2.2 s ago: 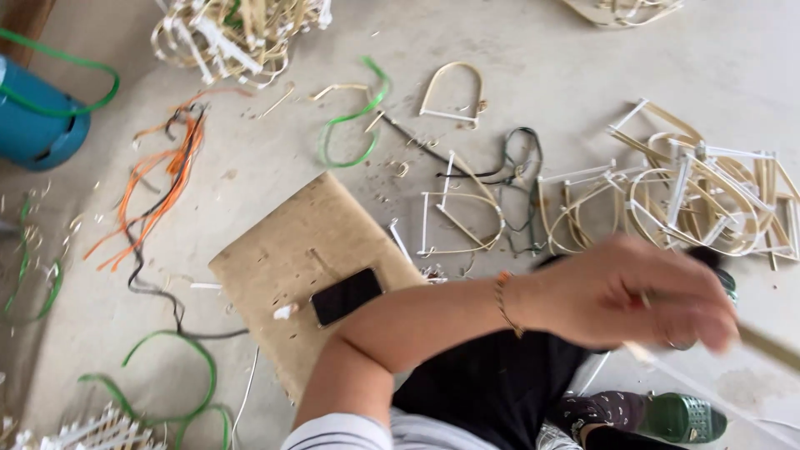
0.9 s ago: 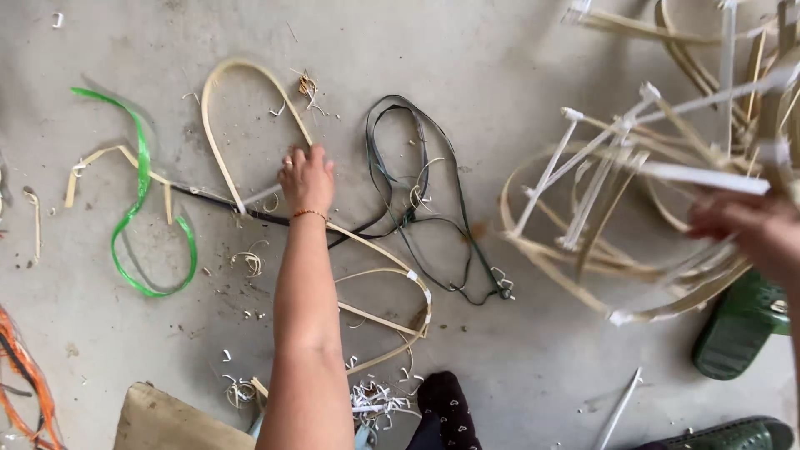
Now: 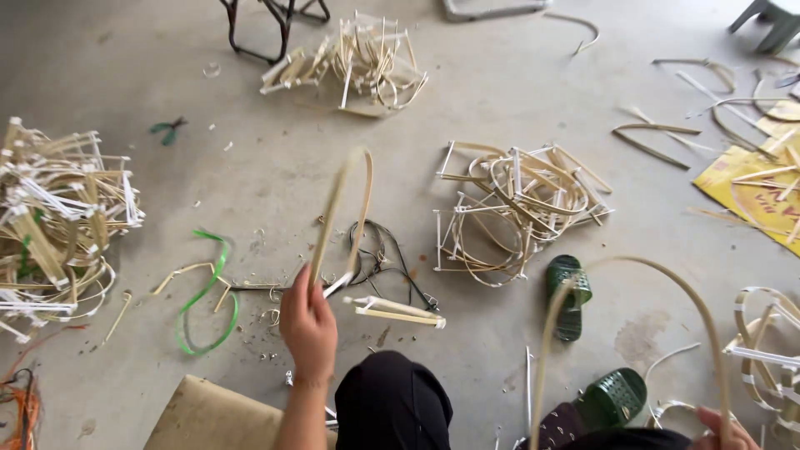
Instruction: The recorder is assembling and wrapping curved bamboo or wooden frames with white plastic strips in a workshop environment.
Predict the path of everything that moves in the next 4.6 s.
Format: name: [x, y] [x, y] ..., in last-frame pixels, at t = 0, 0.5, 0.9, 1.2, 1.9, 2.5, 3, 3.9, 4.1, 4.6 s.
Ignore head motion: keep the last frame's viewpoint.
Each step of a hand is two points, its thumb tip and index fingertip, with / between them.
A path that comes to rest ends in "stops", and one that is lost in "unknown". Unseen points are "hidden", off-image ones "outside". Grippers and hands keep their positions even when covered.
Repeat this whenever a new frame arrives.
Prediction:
bamboo arch frame with white crossbar: [625, 296] [746, 403] outside [784, 447] [682, 404] [613, 409] [565, 409] [559, 395] stops
bamboo arch frame with white crossbar: [342, 225] [416, 233] [270, 184] [485, 419] outside [595, 443] [563, 428] [578, 402] stops
left hand: [317, 286]/[308, 270] [341, 296]/[342, 271] [203, 411]/[194, 360] [392, 426]/[408, 384] [559, 442]/[572, 429] [506, 420]/[512, 395] [498, 414]/[503, 403] [478, 394]/[493, 395] [484, 403]/[493, 394] [486, 408]/[492, 396]

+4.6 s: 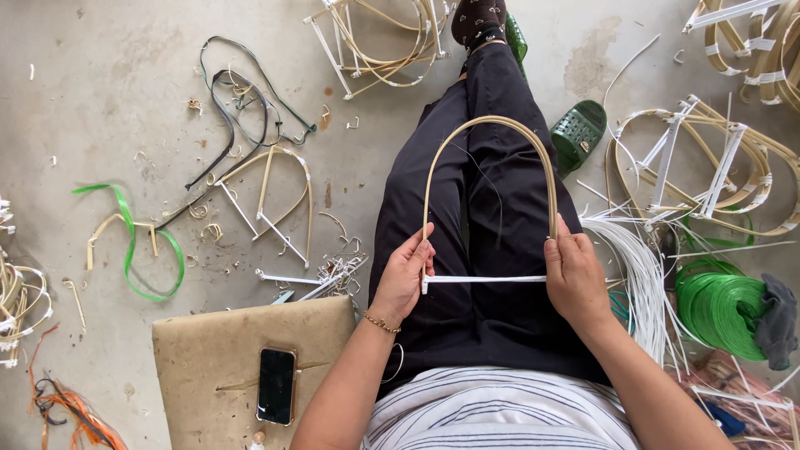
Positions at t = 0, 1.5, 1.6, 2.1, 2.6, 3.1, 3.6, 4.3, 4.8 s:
bamboo arch frame with white crossbar: [490, 202] [491, 209] [488, 208] [490, 203] [487, 206] [484, 207] [487, 208] [485, 204] [497, 188]
bamboo arch frame with white crossbar: [490, 205] [483, 228] [479, 227] [487, 208] [487, 208] [484, 209] [487, 211] [485, 207] [497, 195]
left hand: [427, 242]/[434, 227] [408, 234]/[433, 229] [406, 236]/[431, 231] [409, 239]/[432, 232] [423, 247]/[432, 231] [425, 249]/[432, 231] [427, 248]/[432, 228] [424, 245]/[430, 225] [426, 219]/[433, 200]
right hand: [550, 243]/[556, 215] [479, 304]/[478, 272] [508, 281]/[516, 246] [551, 260]/[553, 235] [546, 259]/[551, 234] [544, 260]/[549, 234] [543, 260]/[539, 237] [540, 259]/[534, 250] [543, 237]/[545, 221]

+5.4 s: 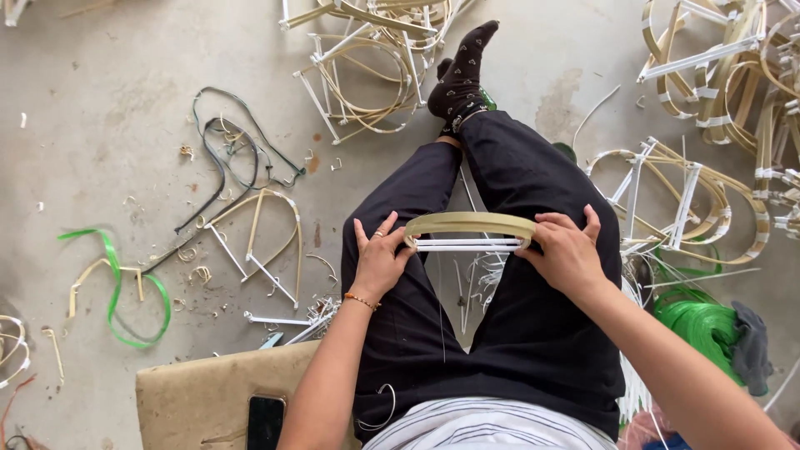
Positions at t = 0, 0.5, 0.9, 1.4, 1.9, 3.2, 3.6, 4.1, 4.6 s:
bamboo arch frame with white crossbar: [470, 234] [466, 236] [463, 238] [462, 238] [447, 243] [478, 240] stops
white plastic strip: hidden hidden hidden hidden hidden [639, 261] [601, 273] [602, 215] [557, 222]
teal-handled scissors: [611, 334] [611, 334] [611, 334] [611, 334] [611, 334] [611, 334] [603, 325] [634, 332] [566, 362]
left hand: [414, 248]/[416, 235] [409, 252]/[410, 234] [406, 248]/[408, 231] [414, 241]/[414, 231] [410, 250]/[405, 228] [481, 319]/[487, 327] [529, 309]/[536, 309] [574, 278]/[574, 279] [533, 279]/[532, 279]
right hand: [518, 253]/[524, 238] [513, 254]/[521, 238] [513, 248]/[521, 230] [513, 247]/[518, 232] [634, 293]/[635, 287] [792, 223]/outside [603, 338]/[596, 318] [631, 333]/[646, 316] [542, 363]/[552, 329]

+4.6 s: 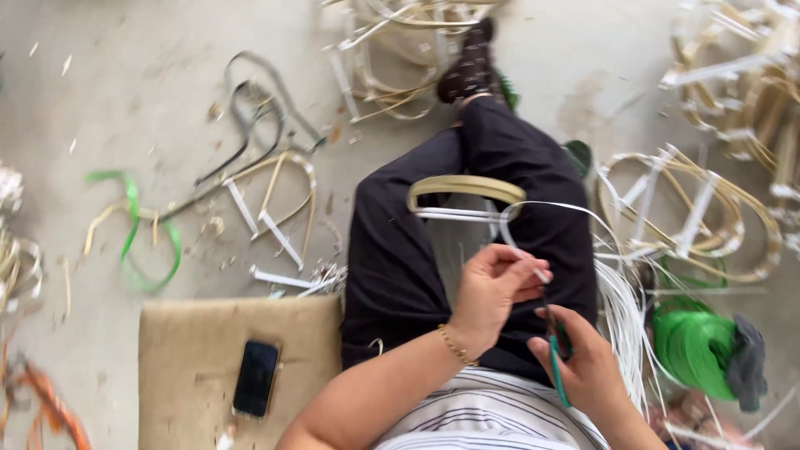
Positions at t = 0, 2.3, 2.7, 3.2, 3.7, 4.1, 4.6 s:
bamboo arch frame with white crossbar: [466, 195] [466, 195] [479, 239] [471, 235] [471, 234] [488, 242] [487, 239]
bamboo arch frame with white crossbar: [466, 202] [466, 202] [479, 245] [471, 243] [471, 242] [488, 250] [488, 246]
white plastic strip: [550, 205] [614, 262] [635, 222] [575, 300] [577, 294] [617, 221] [568, 202]
teal-handled scissors: [554, 347] [661, 388] hidden hidden hidden hidden hidden
left hand: [523, 259]/[523, 260] [406, 191]/[427, 211] [405, 197]/[422, 235] [409, 188]/[421, 230] [426, 190]/[425, 231] [455, 225]/[446, 249] [450, 220]/[438, 246]
right hand: [529, 345]/[542, 314] outside [599, 261]/[601, 248] [508, 242]/[511, 229] [509, 236]/[511, 228] [541, 233]/[533, 202] [523, 267]/[520, 234]

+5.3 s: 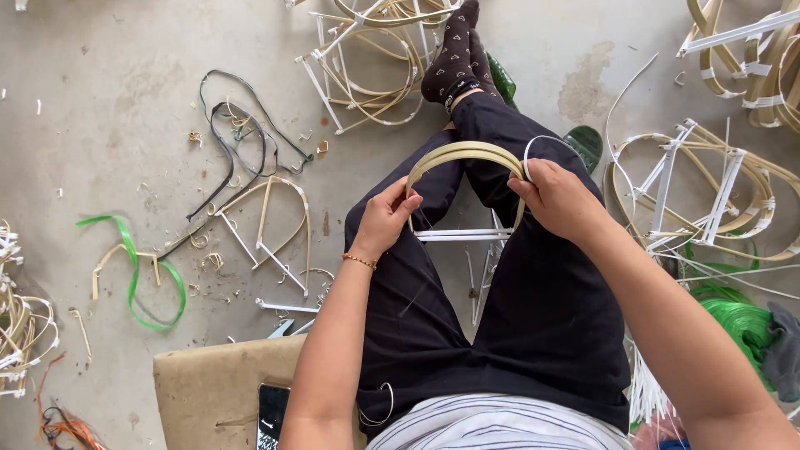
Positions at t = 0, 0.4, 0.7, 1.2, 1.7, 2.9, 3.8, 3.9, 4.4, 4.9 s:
white plastic strip: [550, 138] [550, 137] [550, 124] [516, 123] [524, 111] [572, 120] [568, 236] [568, 235] [593, 157] [526, 265]
left hand: [420, 198]/[419, 179] [440, 174]/[427, 142] [438, 164]/[441, 143] [439, 166]/[441, 147] [453, 178]/[439, 158] [456, 197]/[454, 170] [450, 190]/[447, 164] [449, 189]/[446, 164] [446, 186]/[442, 167] [450, 197]/[440, 176]
right hand: [511, 181]/[522, 180] [511, 182]/[519, 177] [499, 179]/[520, 148] [491, 166]/[504, 164] [487, 171]/[501, 154] [545, 151]/[538, 135] [490, 186]/[488, 157] [487, 189]/[487, 157] [556, 156]/[534, 146] [462, 214]/[469, 221]

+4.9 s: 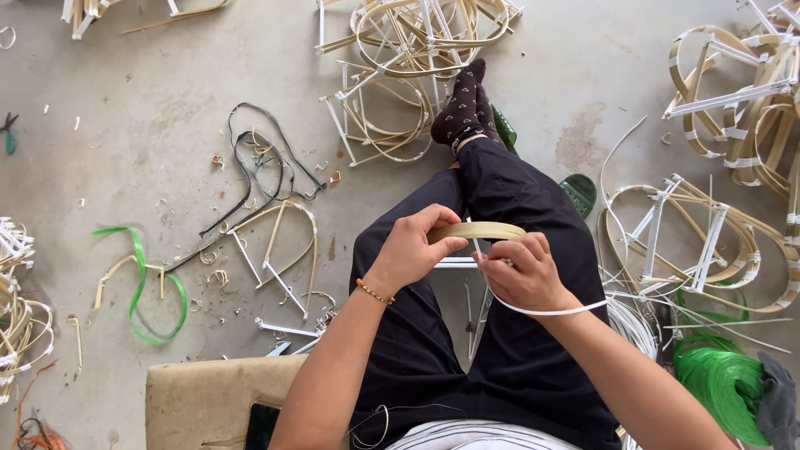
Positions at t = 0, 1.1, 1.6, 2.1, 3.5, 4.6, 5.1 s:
bamboo arch frame with white crossbar: [474, 236] [485, 247] [474, 251] [465, 253] [466, 260] [468, 255] [470, 262]
bamboo arch frame with white crossbar: [474, 240] [485, 252] [474, 255] [465, 257] [466, 264] [468, 259] [469, 266]
white plastic strip: [538, 312] [524, 168] [509, 175] [511, 333] [500, 327] [513, 219] [527, 277]
left hand: [465, 243]/[455, 223] [465, 254]/[471, 236] [460, 262]/[463, 245] [462, 265]/[460, 249] [462, 274]/[460, 257] [462, 267]/[464, 251] [464, 277]/[464, 258]
right hand: [476, 259]/[483, 267] [464, 211]/[487, 222] [500, 210]/[506, 202] [467, 295]/[479, 284] [472, 303]/[470, 293] [482, 289]/[469, 281] [475, 248]/[478, 242]

